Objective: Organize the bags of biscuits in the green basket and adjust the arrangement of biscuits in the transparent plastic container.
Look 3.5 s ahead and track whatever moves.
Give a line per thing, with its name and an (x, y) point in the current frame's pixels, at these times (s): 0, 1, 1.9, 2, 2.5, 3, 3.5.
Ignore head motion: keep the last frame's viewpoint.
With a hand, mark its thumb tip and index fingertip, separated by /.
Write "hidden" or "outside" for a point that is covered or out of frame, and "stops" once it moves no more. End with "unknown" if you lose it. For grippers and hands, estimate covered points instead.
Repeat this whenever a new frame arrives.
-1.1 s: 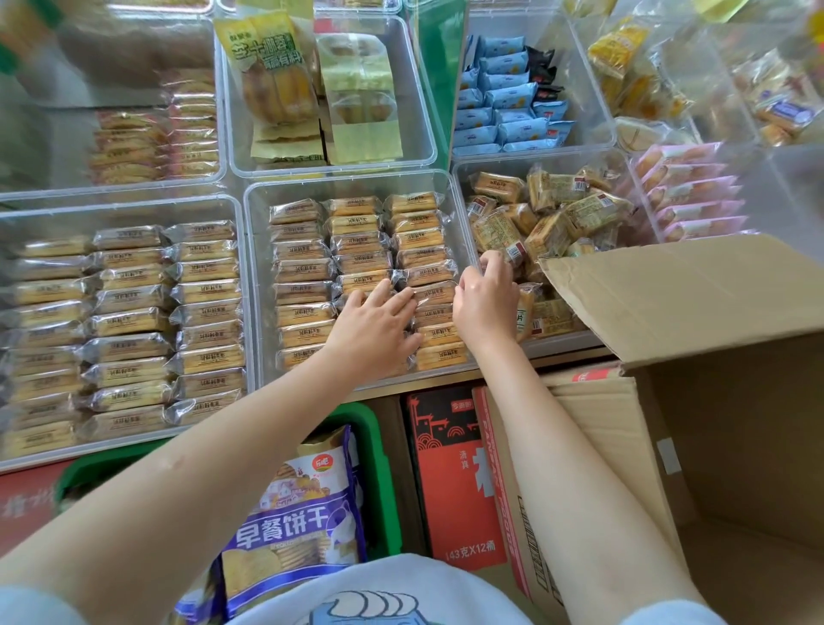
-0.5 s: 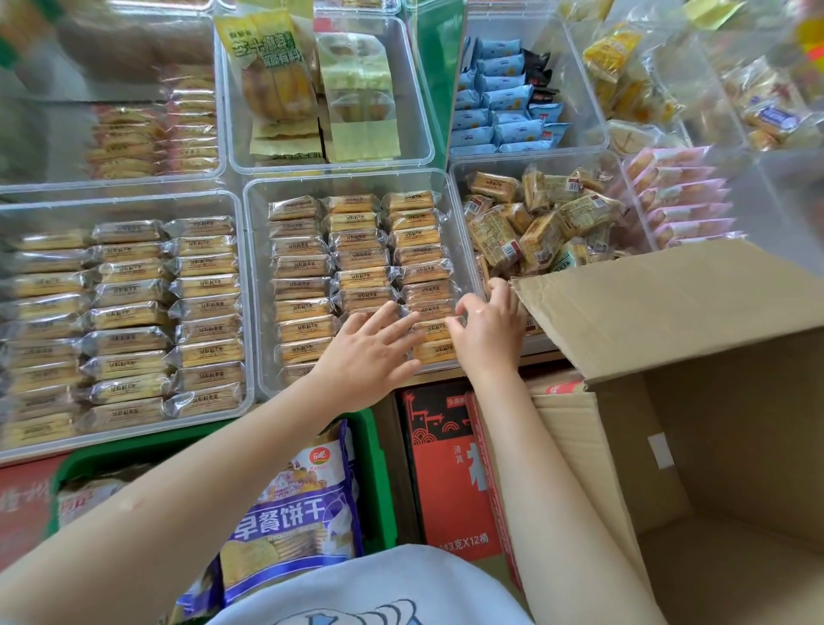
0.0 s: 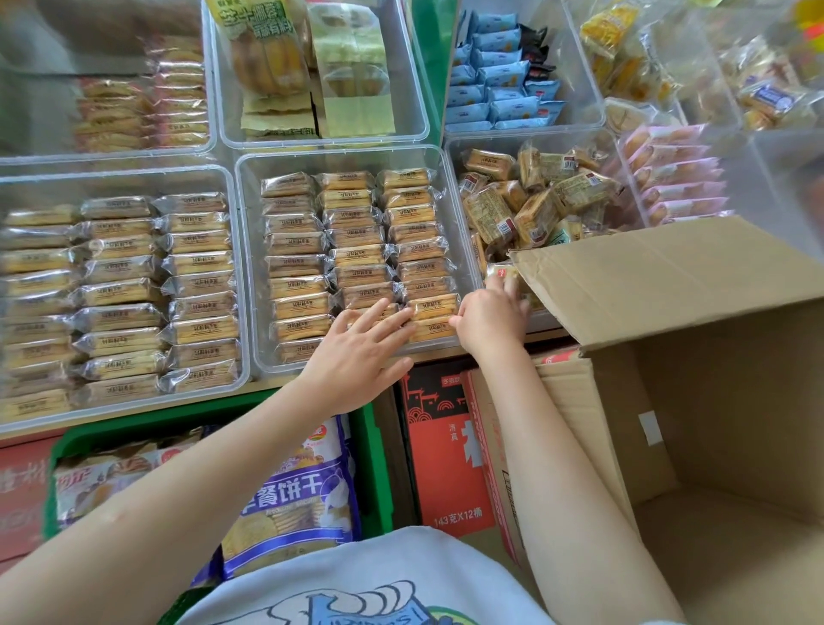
left hand: (412, 356)/(416, 320) (419, 349)/(424, 313) (378, 301)/(369, 254) (377, 303)/(368, 258) (334, 306)/(310, 263) (228, 404)/(233, 405) (250, 556)/(231, 496)
right hand: (452, 313)/(460, 311) (447, 304)/(451, 297) (409, 271)/(420, 233) (410, 273)/(422, 235) (358, 307)/(358, 269) (325, 386)/(321, 369) (316, 482)/(357, 489)

